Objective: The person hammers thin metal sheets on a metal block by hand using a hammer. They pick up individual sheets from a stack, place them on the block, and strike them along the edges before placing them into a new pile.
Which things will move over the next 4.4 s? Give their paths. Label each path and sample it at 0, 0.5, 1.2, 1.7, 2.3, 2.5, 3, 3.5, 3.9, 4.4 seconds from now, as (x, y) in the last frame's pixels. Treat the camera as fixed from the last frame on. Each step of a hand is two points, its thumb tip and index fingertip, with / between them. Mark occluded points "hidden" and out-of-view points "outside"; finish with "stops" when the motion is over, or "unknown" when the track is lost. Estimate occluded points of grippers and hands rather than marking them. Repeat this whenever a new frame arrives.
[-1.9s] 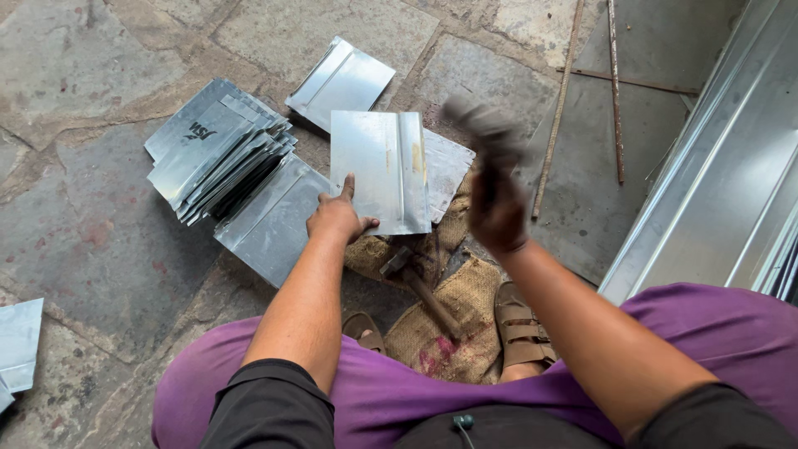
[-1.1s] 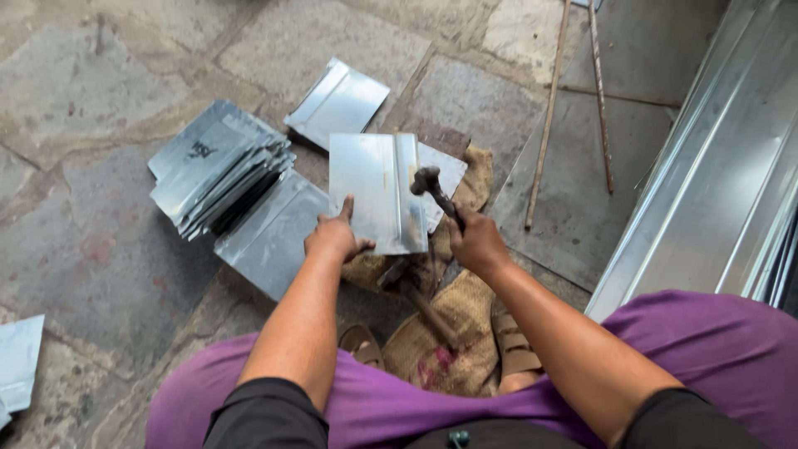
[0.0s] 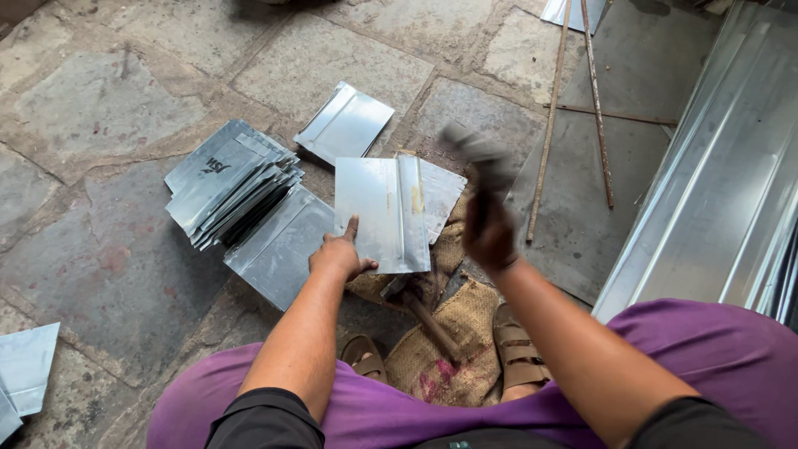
ball-peen hammer with dark handle: (483, 168) (496, 113) (504, 125) (450, 116) (440, 128) (499, 113) (440, 104) (435, 157) (458, 170) (485, 96)
left hand: (379, 268)/(352, 213) (377, 270)/(352, 213) (377, 278)/(354, 219) (374, 281)/(357, 218) (373, 283)/(358, 220) (373, 285)/(358, 221) (372, 288)/(357, 224) stops
right hand: (467, 198)/(469, 173) (480, 165)/(487, 139) (482, 170)/(486, 147) (464, 161)/(465, 133) (457, 169)/(458, 149) (483, 160)/(492, 129) (458, 159)/(458, 140) (450, 191)/(453, 176) (453, 196)/(450, 191) (474, 153)/(478, 130)

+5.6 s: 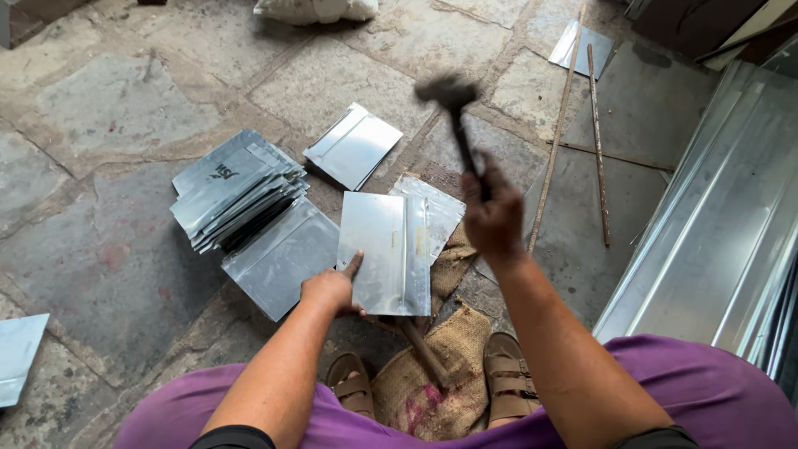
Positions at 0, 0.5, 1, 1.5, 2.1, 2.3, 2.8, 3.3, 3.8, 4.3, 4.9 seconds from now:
ball-peen hammer with dark handle: (456, 120) (439, 197) (447, 196) (473, 143) (447, 194) (464, 143) (446, 159) (448, 209) (441, 220) (439, 228) (454, 223)
thin ridged metal sheet: (384, 253) (385, 251) (385, 251) (385, 254) (387, 248) (389, 244) (388, 239) (388, 235) (389, 227) stops
left hand: (363, 318)/(360, 249) (363, 321)/(361, 251) (363, 320)/(361, 251) (365, 319)/(361, 250) (372, 314)/(361, 244) (373, 308)/(362, 239) (375, 303)/(361, 236) (376, 296)/(361, 230) (381, 286)/(360, 224) (379, 263)/(359, 218) outside
right hand: (469, 181)/(473, 158) (452, 228)/(458, 212) (457, 222)/(457, 212) (464, 193)/(470, 169) (459, 223)/(466, 207) (469, 196)/(472, 179) (458, 206)/(458, 195) (458, 244)/(459, 236) (456, 254)/(460, 240) (455, 260)/(461, 245) (465, 255)/(469, 245)

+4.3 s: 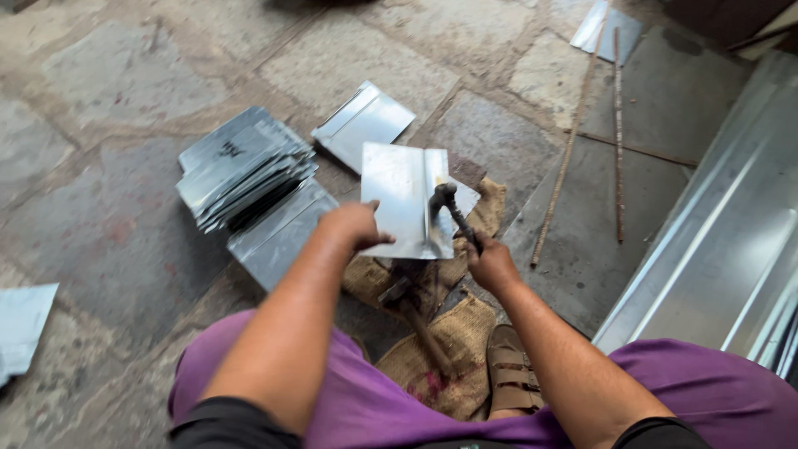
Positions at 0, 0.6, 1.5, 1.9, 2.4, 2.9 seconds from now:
ball-peen hammer with dark handle: (454, 212) (469, 207) (474, 184) (466, 194) stops
left hand: (393, 243)/(374, 197) outside/(243, 441) outside outside outside outside
right hand: (468, 244)/(475, 230) (478, 240)/(482, 231) (481, 212)/(491, 204) (477, 221)/(486, 209) stops

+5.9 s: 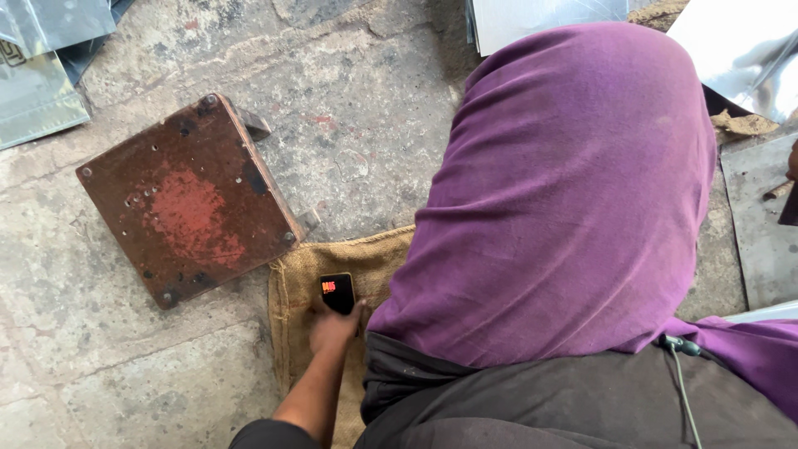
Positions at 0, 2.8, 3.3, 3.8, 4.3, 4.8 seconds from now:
ball-peen hammer with dark handle: (790, 200) hidden hidden outside (743, 91) (741, 81)
thin ridged metal sheet: (746, 44) (746, 44) (746, 44) (746, 44) (746, 44) (696, 28)
left hand: (362, 305)/(317, 301) (344, 294)/(311, 276) (333, 281)/(317, 286) (348, 207)/(347, 224) outside (658, 33)/outside

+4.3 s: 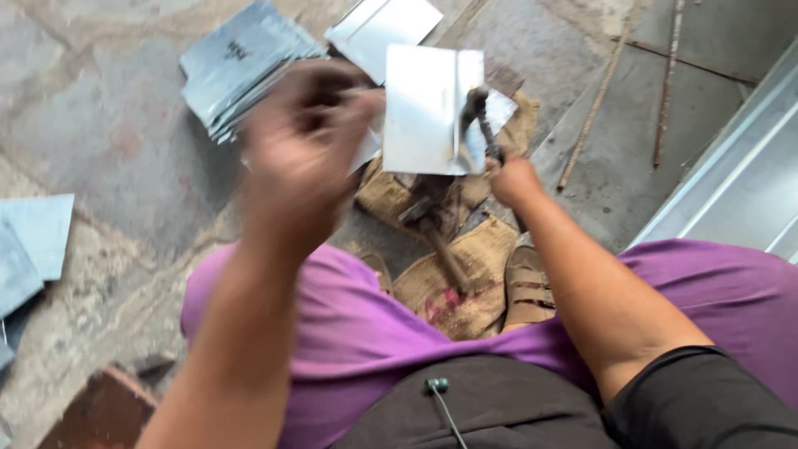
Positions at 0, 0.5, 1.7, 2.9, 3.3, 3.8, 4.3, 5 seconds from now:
ball-peen hammer with dark handle: (484, 126) (474, 124) (693, 10) (569, 130) (508, 121) (489, 127) (487, 124) (473, 153)
thin ridged metal sheet: (433, 110) (424, 112) (423, 133) (395, 115) (395, 112) (395, 105) stops
left hand: (359, 111)/(350, 103) (400, 131)/(354, 123) (379, 109)/(388, 103) (393, 146)/(343, 137) (393, 142)/(346, 132) (391, 141)/(344, 132) stops
right hand: (489, 160)/(498, 149) (484, 160)/(491, 150) (650, 38)/(639, 62) (520, 151)/(520, 150) (504, 151)/(505, 152) (494, 161)/(494, 163) (489, 159)/(490, 156) (481, 174)/(485, 180)

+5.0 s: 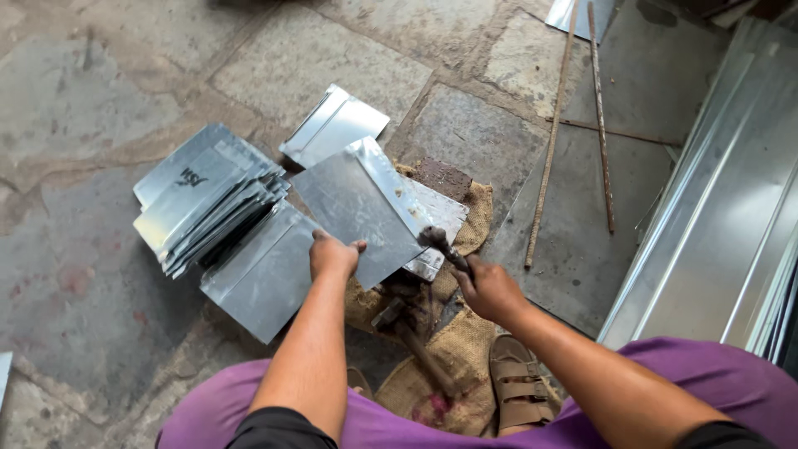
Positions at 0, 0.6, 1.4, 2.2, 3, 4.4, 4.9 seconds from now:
ball-peen hammer with dark handle: (446, 249) (461, 236) (470, 195) (484, 238) (439, 201) (661, 324) (551, 175)
thin ridged metal sheet: (363, 211) (366, 208) (370, 208) (375, 208) (366, 204) (391, 221) (385, 216)
left hand: (362, 241)/(319, 235) (362, 242)/(319, 237) (362, 240)/(323, 235) (364, 241)/(324, 236) (363, 240)/(323, 235) (384, 250)/(338, 232) (383, 243)/(334, 231)
right hand: (457, 270)/(461, 273) (452, 253)/(455, 245) (470, 224)/(468, 226) (461, 249)/(465, 248) (452, 236)/(451, 237) (651, 340)/(618, 284) (533, 243)/(523, 240)

